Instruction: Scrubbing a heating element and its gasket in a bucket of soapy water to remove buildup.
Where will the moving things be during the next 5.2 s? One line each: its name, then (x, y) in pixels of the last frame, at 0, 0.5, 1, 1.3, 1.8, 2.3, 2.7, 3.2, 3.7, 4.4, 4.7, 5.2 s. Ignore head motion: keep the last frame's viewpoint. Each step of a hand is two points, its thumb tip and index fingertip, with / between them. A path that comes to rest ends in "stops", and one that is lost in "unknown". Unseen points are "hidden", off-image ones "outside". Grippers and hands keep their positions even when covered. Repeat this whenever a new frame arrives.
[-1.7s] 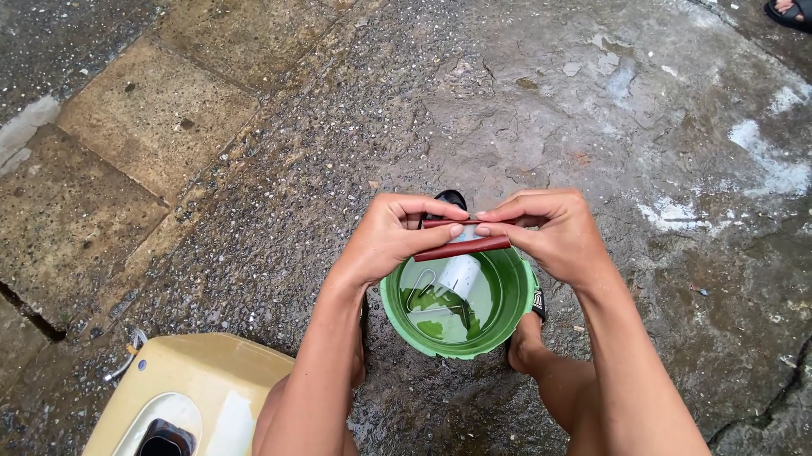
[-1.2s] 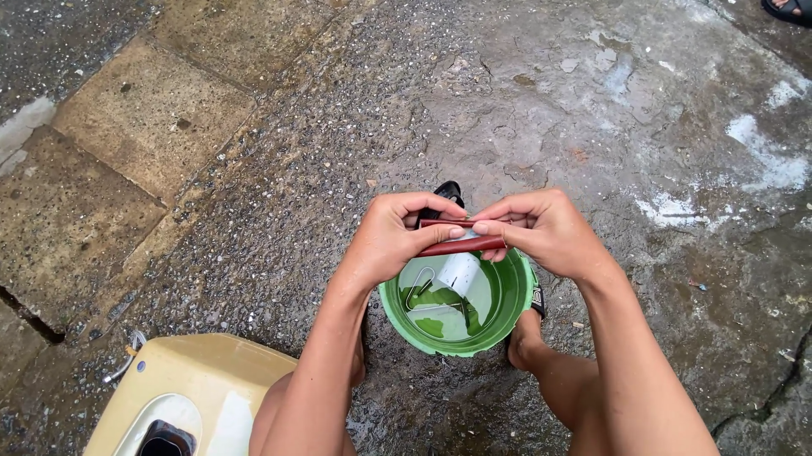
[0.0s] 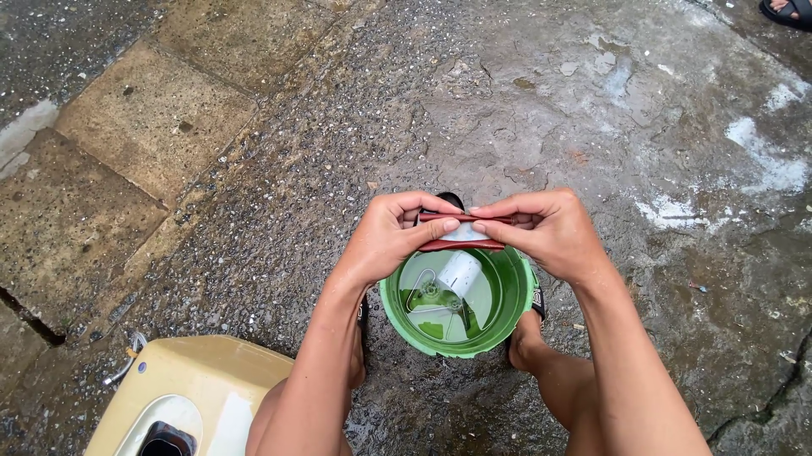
red sandpaper piece: (463, 232) (458, 222) (459, 231) (462, 241) (462, 244) (455, 243) (460, 232) (455, 227) (456, 224) (468, 208) (470, 198) (512, 196)
black rubber gasket ring: (448, 204) (449, 214) (448, 205) (452, 212) (445, 221) (447, 214) (439, 202) (440, 198) (445, 203) (434, 191) (449, 207) (427, 186)
left hand: (454, 226)/(454, 208) (445, 208)/(456, 201) (455, 230)/(463, 219) (460, 245)/(467, 231) (460, 254)/(466, 231) (452, 244)/(456, 222) (451, 239)/(454, 214) (455, 233)/(455, 211) (455, 229)/(459, 209) (453, 217)/(450, 197) (449, 208)/(447, 191) (403, 186)/(402, 152)
right hand: (488, 229)/(481, 212) (509, 195)/(477, 200) (490, 211)/(474, 214) (490, 232)/(481, 225) (481, 242)/(480, 225) (474, 247)/(473, 220) (476, 232)/(472, 218) (476, 226)/(469, 220) (478, 221)/(469, 214) (480, 222)/(483, 197) (477, 194)/(474, 175) (518, 177)/(500, 159)

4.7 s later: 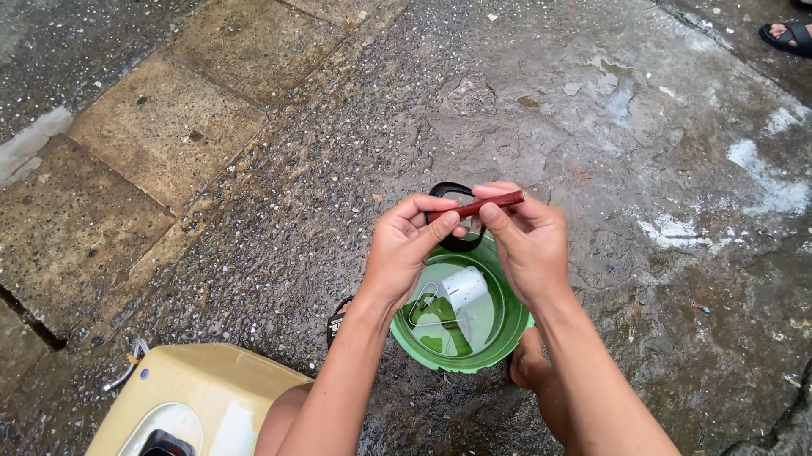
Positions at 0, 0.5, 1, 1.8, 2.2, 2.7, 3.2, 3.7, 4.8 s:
red sandpaper piece: (476, 208) (517, 207) (465, 210) (449, 203) (452, 196) (452, 189) (454, 196) (453, 213) (446, 214)
black rubber gasket ring: (455, 217) (434, 195) (437, 196) (434, 188) (439, 195) (440, 194) (443, 200) stops
left hand: (455, 217)/(454, 201) (411, 194)/(410, 162) (433, 200)/(435, 181) (426, 185)/(467, 167) (433, 194)/(471, 176) (439, 196)/(474, 179) (439, 194)/(469, 178) (438, 193)/(472, 182) (433, 193)/(471, 187)
right hand: (483, 204)/(480, 186) (524, 189)/(506, 171) (459, 207)/(457, 184) (458, 212)/(457, 202) (460, 204)/(460, 196) (459, 197)/(458, 193) (464, 206)/(462, 205) (455, 223)/(457, 219) (452, 225)/(448, 226)

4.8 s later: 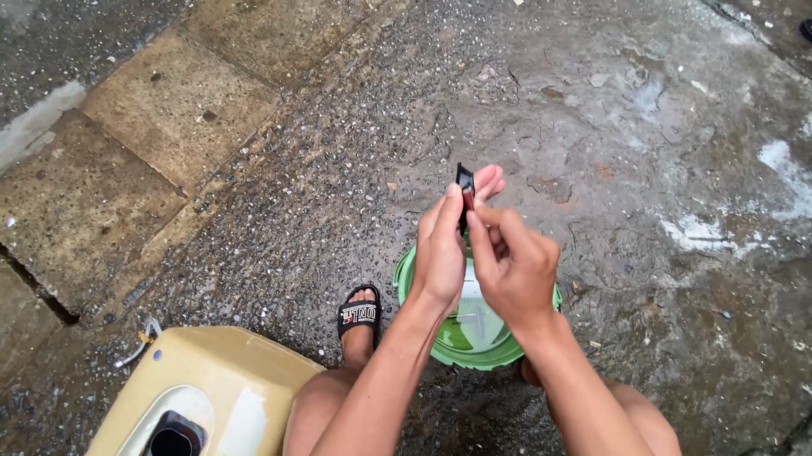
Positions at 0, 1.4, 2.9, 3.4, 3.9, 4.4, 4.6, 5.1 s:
red sandpaper piece: (469, 204) (473, 194) (523, 133) (494, 230) (476, 185) (470, 197) (468, 206) (471, 198)
black rubber gasket ring: (464, 193) (469, 182) (485, 204) (469, 197) (467, 213) (465, 206) (463, 199) (464, 206)
left hand: (459, 181)/(500, 176) (462, 179)/(498, 163) (477, 190)/(511, 172) (452, 188)/(502, 162) (458, 201)/(494, 183) (456, 190)/(495, 173) stops
right hand: (476, 215)/(471, 216) (479, 206)/(473, 208) (528, 143)/(515, 150) (502, 227)/(501, 219) (481, 194)/(475, 197) (479, 204)/(471, 211) (476, 217)/(471, 222) (482, 207)/(472, 215)

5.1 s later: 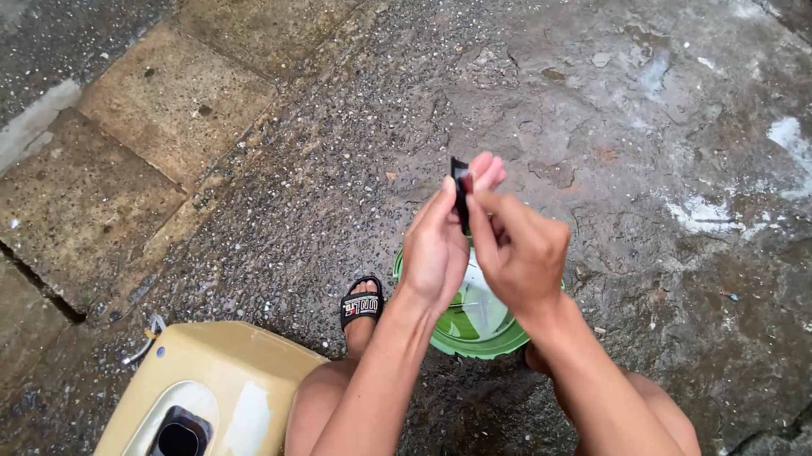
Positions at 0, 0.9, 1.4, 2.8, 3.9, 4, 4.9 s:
red sandpaper piece: (467, 186) (519, 221) (509, 222) (480, 194) (495, 173) (489, 202) (489, 219)
black rubber gasket ring: (459, 194) (457, 194) (460, 189) (473, 186) (478, 182) (479, 177) (479, 192)
left hand: (451, 180)/(488, 158) (428, 170)/(473, 156) (453, 186)/(474, 157) (465, 193)/(487, 168) (477, 206)/(498, 178) (478, 198)/(501, 171) (470, 198)/(502, 171)
right hand: (479, 195)/(468, 203) (527, 201)/(529, 191) (516, 203)/(516, 190) (487, 207)/(482, 210) (501, 181)/(494, 179) (495, 214)/(488, 212) (493, 221)/(491, 215)

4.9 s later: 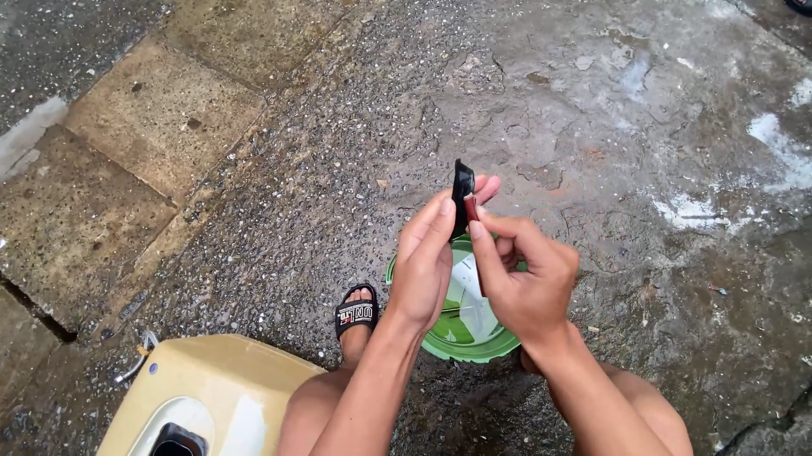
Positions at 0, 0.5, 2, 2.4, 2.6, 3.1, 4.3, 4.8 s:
red sandpaper piece: (473, 222) (467, 204) (453, 176) (468, 172) (457, 208) (489, 202) (458, 219) (453, 231)
black rubber gasket ring: (462, 195) (464, 197) (445, 209) (459, 211) (455, 203) (453, 209) (447, 209) (439, 205)
left hand: (453, 201)/(483, 174) (445, 207)/(482, 180) (428, 198)/(463, 174) (441, 196)/(472, 176) (437, 195)/(476, 177) (440, 205)/(467, 178) (423, 197)/(458, 174) (398, 188)/(446, 170)
right hand: (477, 224)/(475, 217) (476, 216)/(467, 220) (460, 188)/(451, 193) (468, 195)/(463, 204) (460, 219)/(454, 227) (495, 213)/(491, 208) (467, 229)/(462, 238) (465, 241)/(459, 249)

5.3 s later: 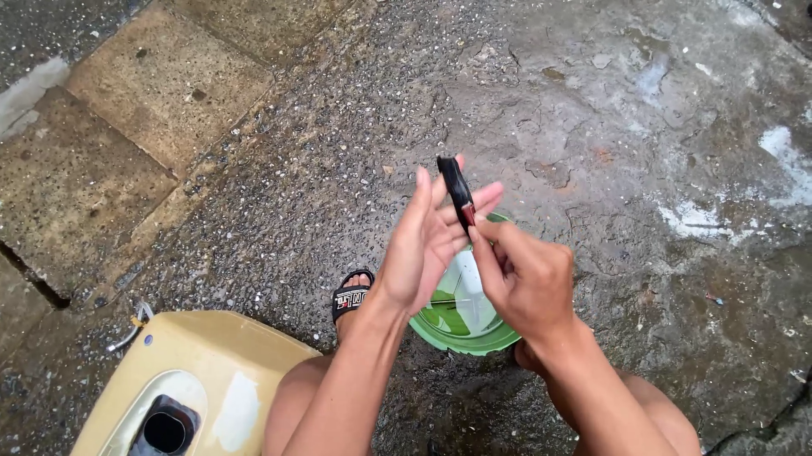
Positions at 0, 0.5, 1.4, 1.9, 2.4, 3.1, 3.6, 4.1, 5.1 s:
red sandpaper piece: (468, 218) (467, 204) (465, 208) (478, 225) (476, 213) (474, 202) (465, 213) (469, 196) (463, 199)
black rubber gasket ring: (455, 193) (456, 195) (456, 191) (454, 191) (474, 186) (465, 189) (462, 183) (465, 188) (457, 180)
left hand: (415, 173)/(465, 157) (411, 174)/(465, 159) (413, 170)/(466, 153) (437, 196)/(463, 149) (460, 197)/(478, 167) (450, 196)/(466, 164) (447, 189)/(473, 164) (453, 200)/(476, 179) (451, 195)/(469, 170)
right hand: (481, 227)/(474, 234) (479, 217)/(472, 221) (476, 220)/(467, 225) (490, 240)/(486, 230) (487, 231)/(486, 224) (484, 215)/(480, 219) (471, 225)/(469, 226) (475, 210)/(470, 216) (470, 209)/(465, 212)

